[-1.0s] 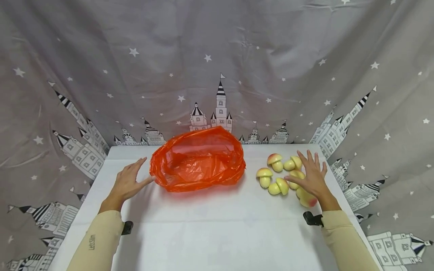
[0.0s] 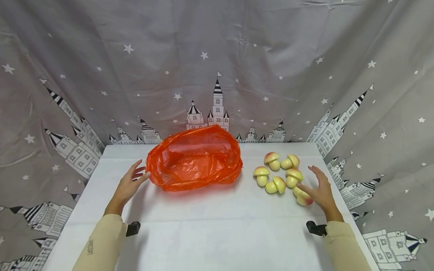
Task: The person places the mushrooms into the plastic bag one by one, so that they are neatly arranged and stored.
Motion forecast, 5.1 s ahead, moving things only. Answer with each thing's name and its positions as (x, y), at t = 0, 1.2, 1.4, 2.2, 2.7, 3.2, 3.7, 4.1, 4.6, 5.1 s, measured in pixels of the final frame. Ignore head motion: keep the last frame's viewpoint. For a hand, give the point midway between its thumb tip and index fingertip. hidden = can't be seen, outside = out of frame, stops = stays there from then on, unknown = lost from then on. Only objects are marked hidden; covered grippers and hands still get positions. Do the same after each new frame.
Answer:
yellow toy mushroom with red-tipped cap: (303, 196) (304, 195) (304, 195) (306, 193) (307, 192) (308, 191) (308, 184) (302, 178) (292, 168) (278, 161)
right hand: (294, 175) (295, 193) (294, 194) (298, 192) (300, 192) (301, 189) (300, 183) (294, 175) (282, 166) (269, 158)

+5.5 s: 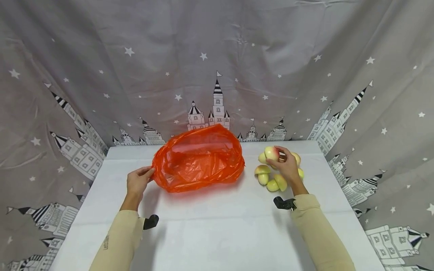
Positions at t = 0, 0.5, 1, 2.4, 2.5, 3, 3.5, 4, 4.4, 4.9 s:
yellow toy mushroom with red-tipped cap: (270, 154) (262, 149) (250, 143) (218, 145) (217, 145) (207, 145) (201, 151) (200, 154) (194, 156) (190, 157)
right hand: (263, 153) (256, 148) (243, 142) (210, 141) (209, 142) (198, 141) (193, 146) (192, 150) (187, 151) (182, 153)

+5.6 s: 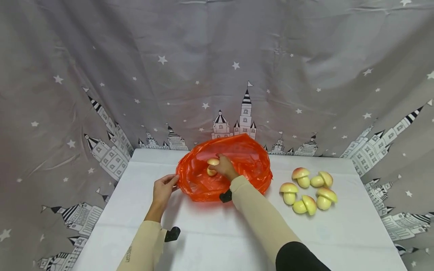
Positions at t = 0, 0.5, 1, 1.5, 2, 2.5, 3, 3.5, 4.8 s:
right hand: (205, 160) (208, 159) (223, 164) (250, 167) (272, 167) (289, 169) (305, 173) (312, 178) (319, 190)

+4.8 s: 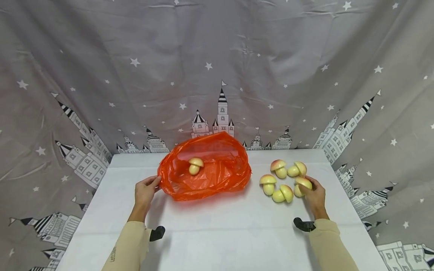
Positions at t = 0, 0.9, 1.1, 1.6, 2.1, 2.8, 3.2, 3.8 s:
yellow toy mushroom with red-tipped cap: (302, 186) (305, 185) (306, 183) (308, 178) (302, 176) (292, 173) (284, 173) (269, 170)
right hand: (294, 180) (297, 179) (300, 177) (302, 173) (296, 170) (284, 166) (276, 166) (260, 163)

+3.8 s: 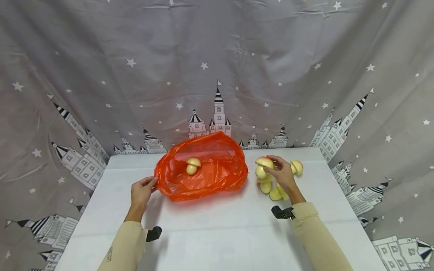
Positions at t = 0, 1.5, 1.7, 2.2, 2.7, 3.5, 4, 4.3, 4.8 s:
yellow toy mushroom with red-tipped cap: (263, 166) (233, 158) (229, 158) (218, 158) (214, 158) (206, 159) (205, 161) stops
right hand: (257, 162) (228, 153) (223, 154) (212, 154) (206, 153) (199, 156) (199, 157) stops

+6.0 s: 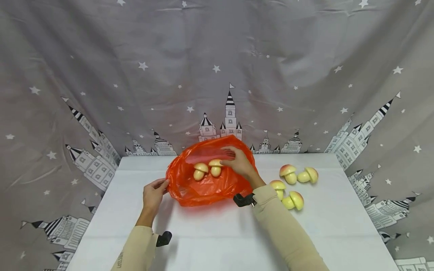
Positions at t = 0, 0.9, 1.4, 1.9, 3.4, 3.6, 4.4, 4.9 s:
right hand: (212, 155) (235, 160) (256, 163) (271, 174) (278, 191) (279, 191) (282, 192) (281, 188)

